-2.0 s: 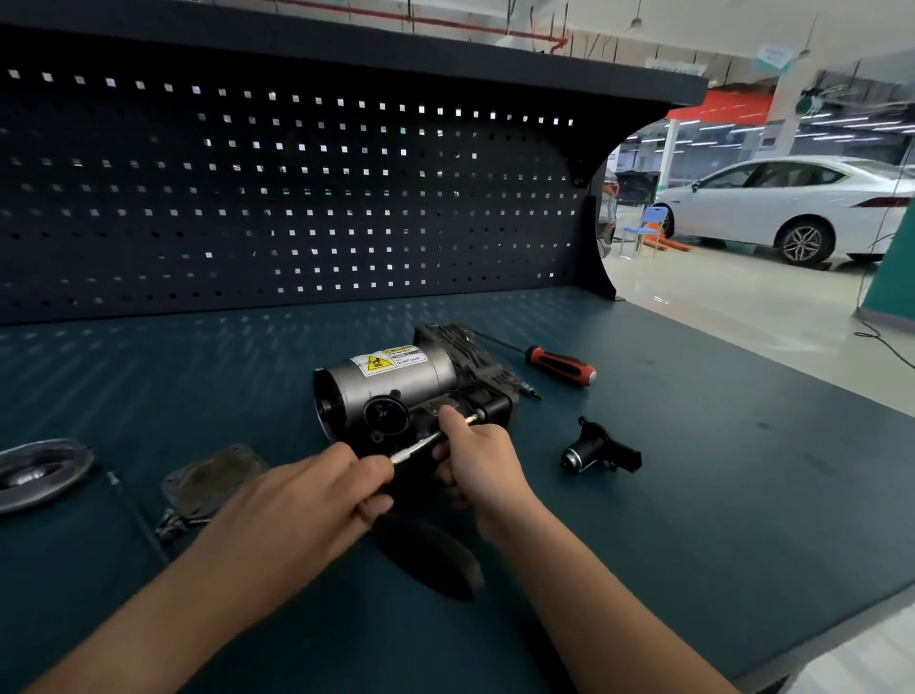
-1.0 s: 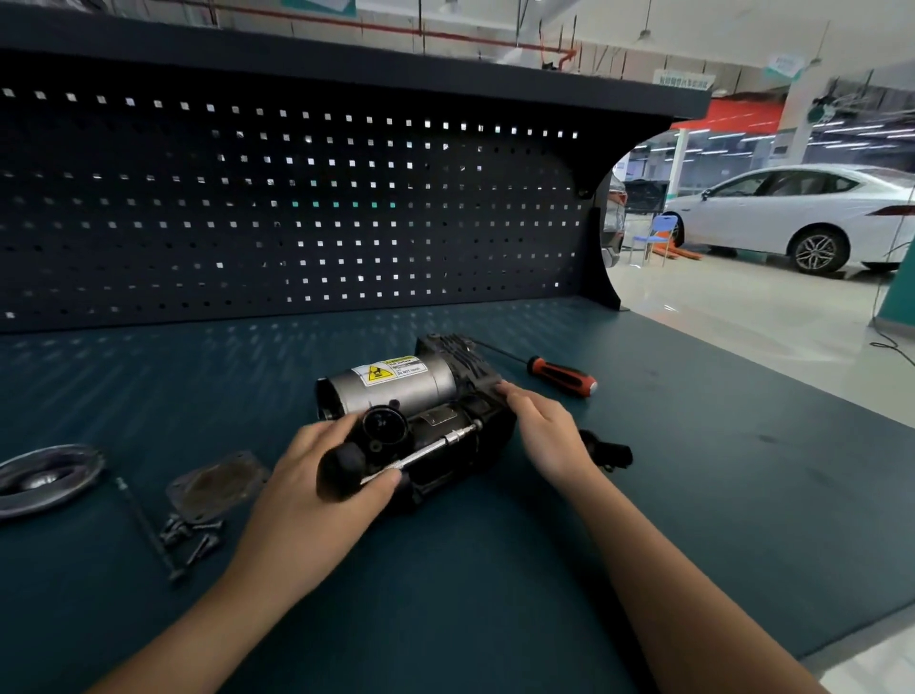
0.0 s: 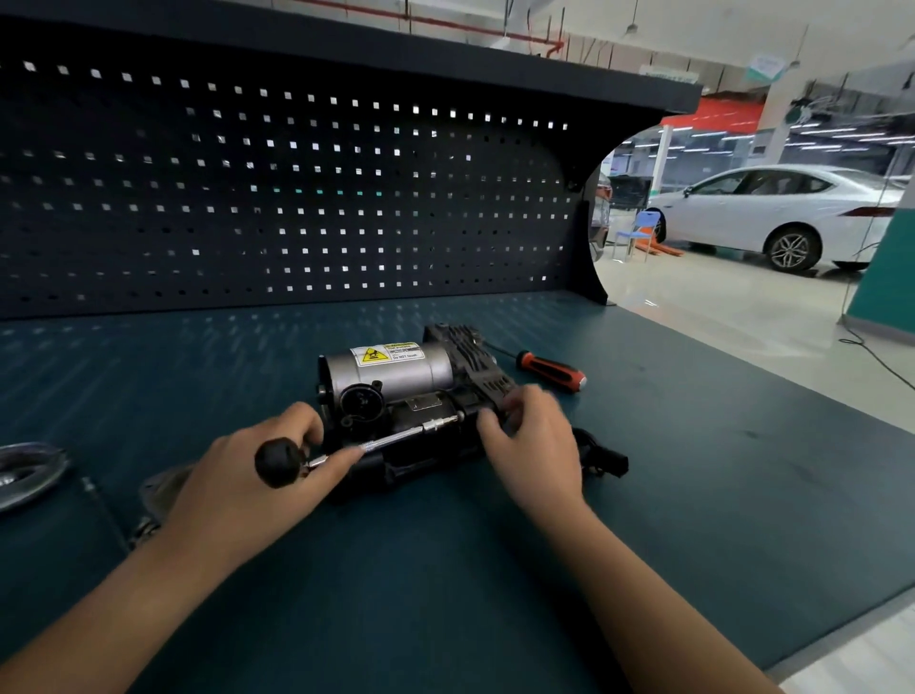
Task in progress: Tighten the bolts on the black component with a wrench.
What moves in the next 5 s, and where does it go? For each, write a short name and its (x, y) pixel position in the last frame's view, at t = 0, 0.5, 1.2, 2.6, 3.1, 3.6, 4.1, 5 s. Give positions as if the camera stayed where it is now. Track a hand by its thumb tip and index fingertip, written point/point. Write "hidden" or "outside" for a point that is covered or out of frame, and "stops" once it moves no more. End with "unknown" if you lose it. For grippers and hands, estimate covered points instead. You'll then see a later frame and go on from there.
ratchet wrench with black handle and extension bar: (317, 462) (309, 471) (306, 466) (302, 479) (345, 442) (302, 482) (308, 449) (293, 445)
left hand: (358, 459)/(330, 450) (336, 431)/(323, 478) (329, 427)/(327, 446) (237, 318)/(270, 377) (356, 413)/(361, 428) (233, 342)/(266, 384) (295, 324)/(306, 385) (267, 287)/(301, 301)
right hand: (482, 407)/(494, 414) (416, 421)/(412, 453) (416, 410)/(410, 450) (449, 450)/(466, 366) (449, 449)/(465, 365) (462, 458)/(488, 367) (459, 454)/(487, 368) (440, 449)/(487, 370)

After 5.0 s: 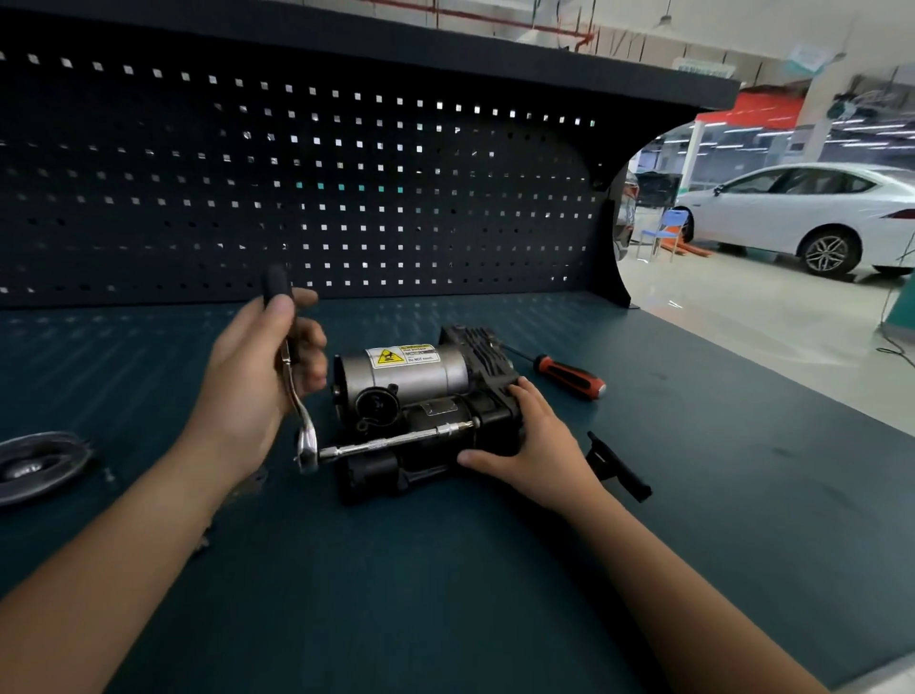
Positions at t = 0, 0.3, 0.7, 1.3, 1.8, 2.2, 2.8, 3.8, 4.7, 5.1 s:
ratchet wrench with black handle and extension bar: (306, 448) (306, 442) (330, 466) (310, 472) (318, 461) (311, 458) (307, 444) (307, 434) (300, 441) (298, 445)
left hand: (284, 288)/(317, 303) (318, 275)/(315, 296) (370, 328)/(339, 407) (276, 307)/(285, 317) (381, 317)/(348, 379) (279, 257)/(281, 306) (317, 223)/(284, 279) (311, 273)/(297, 282) (303, 292)/(309, 304) (308, 358)/(303, 363)
right hand: (453, 455)/(504, 375) (455, 455)/(503, 376) (455, 452)/(507, 375) (456, 453)/(496, 378) (458, 458)/(496, 379) (454, 460)/(493, 385) (441, 465)/(475, 378) (434, 482)/(451, 380) (443, 481)/(463, 395) (450, 461)/(466, 358)

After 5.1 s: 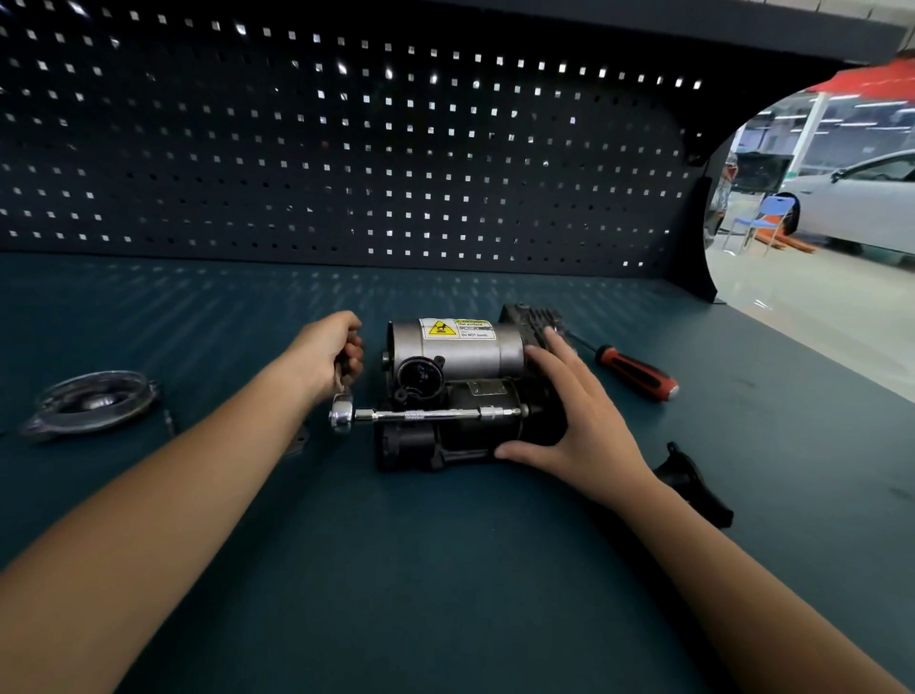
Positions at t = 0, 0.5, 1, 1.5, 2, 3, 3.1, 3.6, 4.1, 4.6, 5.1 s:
ratchet wrench with black handle and extension bar: (342, 411) (337, 435) (345, 410) (341, 436) (336, 407) (337, 406) (336, 407) (342, 407) (339, 420) (344, 418) (350, 416)
left hand: (359, 325)/(352, 329) (336, 333)/(348, 319) (347, 317)/(365, 330) (361, 301)/(356, 329) (345, 238)/(339, 276) (332, 223)/(324, 263) (332, 226)/(324, 266) (340, 215)/(330, 262) (346, 256)/(341, 297) (353, 238)/(336, 277) (356, 247)/(370, 248)
right hand: (493, 449)/(521, 340) (491, 448)/(510, 358) (471, 419)/(476, 396) (494, 450)/(518, 340) (510, 439)/(530, 356) (513, 437)/(552, 352) (513, 438)/(551, 353) (513, 437)/(535, 356) (507, 442)/(523, 363) (500, 450)/(520, 372) (399, 473)/(445, 372)

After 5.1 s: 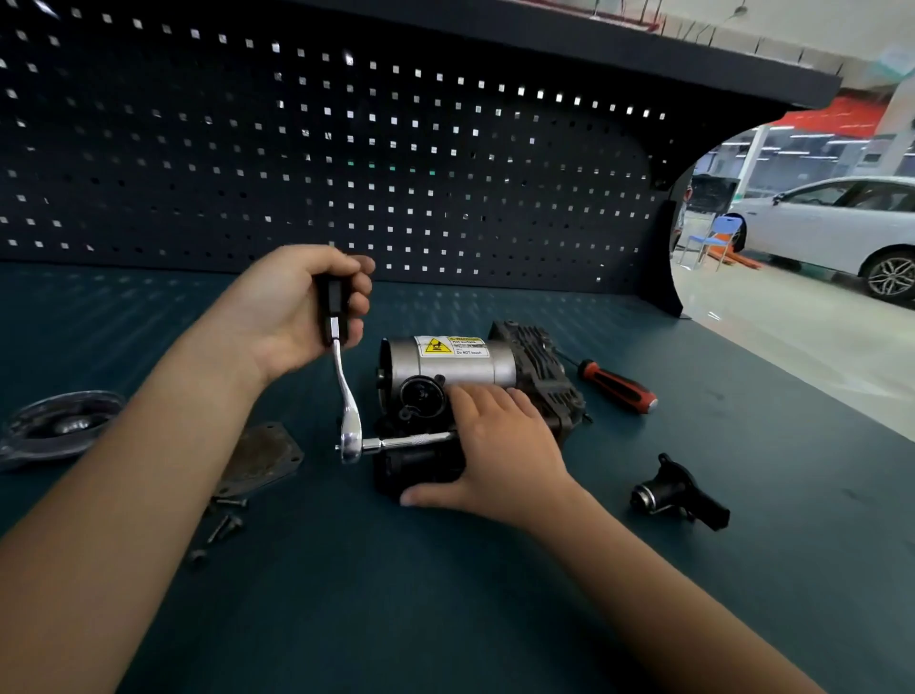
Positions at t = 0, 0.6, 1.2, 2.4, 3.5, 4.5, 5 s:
ratchet wrench with black handle and extension bar: (350, 436) (347, 444) (354, 437) (352, 447) (359, 456) (374, 459) (363, 487)
left hand: (356, 267)/(372, 269) (352, 246)/(327, 279) (412, 273)/(355, 326) (368, 227)/(333, 272) (338, 226)/(324, 273) (354, 231)/(337, 274) (435, 257)/(382, 344)

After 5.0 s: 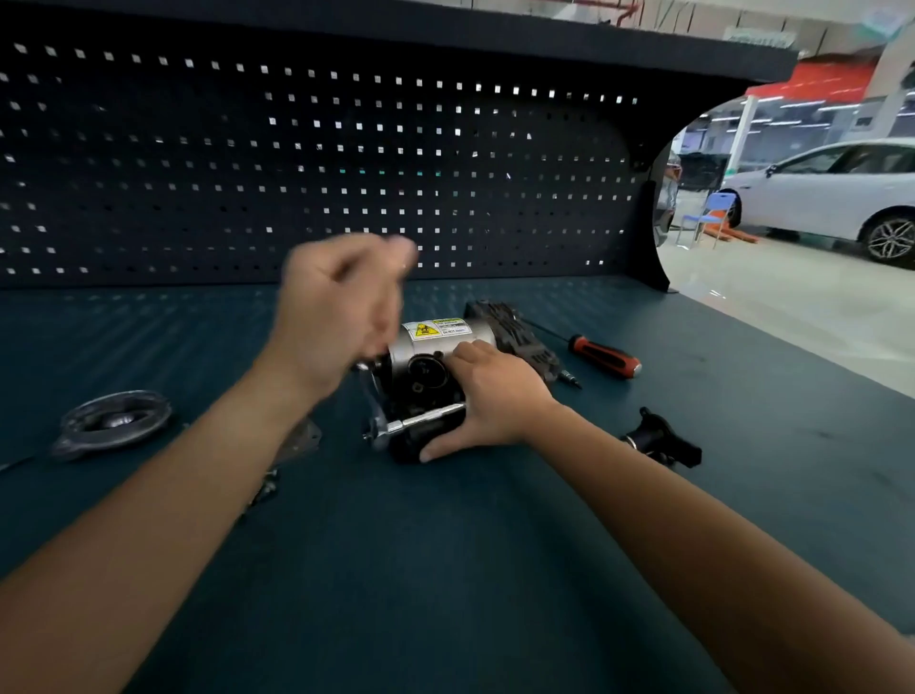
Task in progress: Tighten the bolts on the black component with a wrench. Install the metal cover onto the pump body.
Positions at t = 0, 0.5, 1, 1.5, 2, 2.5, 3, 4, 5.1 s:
ratchet wrench with black handle and extension bar: (377, 426) (247, 562) (303, 579) (265, 604) (181, 458) (72, 420) (18, 525) outside outside
silver and black pump body with yellow label: (460, 372) (458, 375) (461, 373) (466, 365) (462, 363) (464, 368) (459, 373) (458, 396) (470, 406)
left hand: (421, 240)/(383, 310) (233, 339)/(201, 378) (297, 387)/(286, 427) (291, 395)/(264, 431) (87, 356)/(87, 366) outside outside (300, 427)/(296, 397) (438, 440)/(399, 362)
right hand: (417, 451)/(438, 364) (552, 374)/(568, 350) (512, 375)/(541, 357) (412, 364)/(448, 347) (436, 354)/(447, 356) (446, 359)/(459, 338) (448, 369)/(457, 357) (484, 419)/(515, 380) (470, 485)/(538, 462)

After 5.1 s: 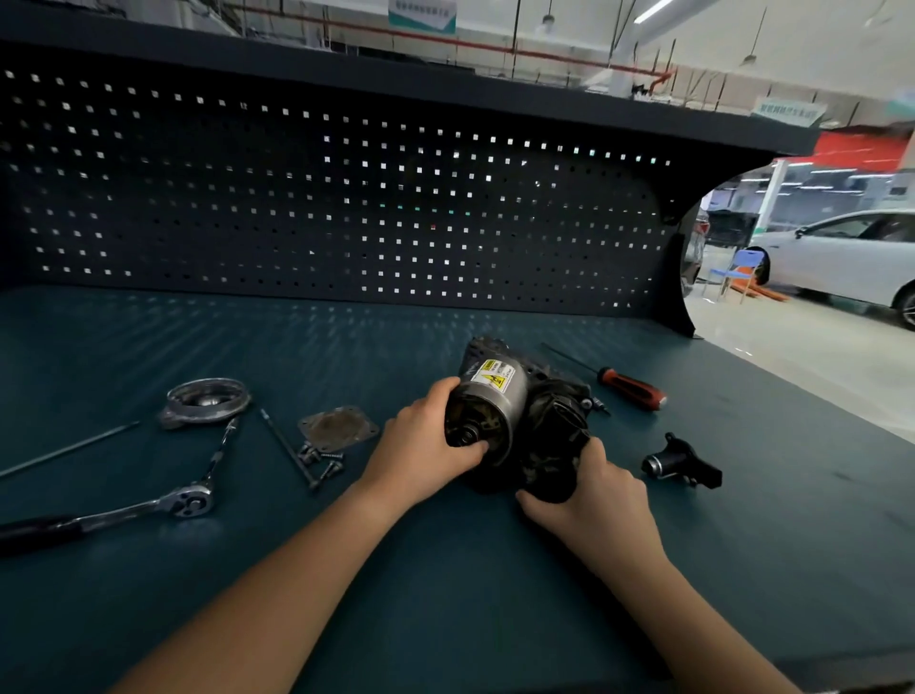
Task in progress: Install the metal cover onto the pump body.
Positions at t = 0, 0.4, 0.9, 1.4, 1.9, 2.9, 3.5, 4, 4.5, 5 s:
silver and black pump body with yellow label: (515, 414) (523, 430) (499, 357) (499, 344) (502, 341) (489, 350) (477, 353) (467, 354) (479, 357) (476, 354)
left hand: (485, 440)/(455, 370) (498, 454)/(458, 394) (463, 340)/(436, 346) (487, 258)/(433, 286) (505, 245)/(474, 268) (484, 226)/(480, 251) (479, 353)/(464, 280) (463, 364)/(445, 282) (284, 369)/(313, 351) (200, 400)/(183, 402)
right hand: (513, 480)/(574, 465) (548, 524)/(592, 481) (518, 357)/(582, 344) (529, 236)/(558, 238) (547, 241)/(557, 242) (524, 241)/(528, 251) (491, 239)/(465, 269) (455, 326)/(500, 224) (482, 333)/(487, 285) (471, 351)/(479, 288)

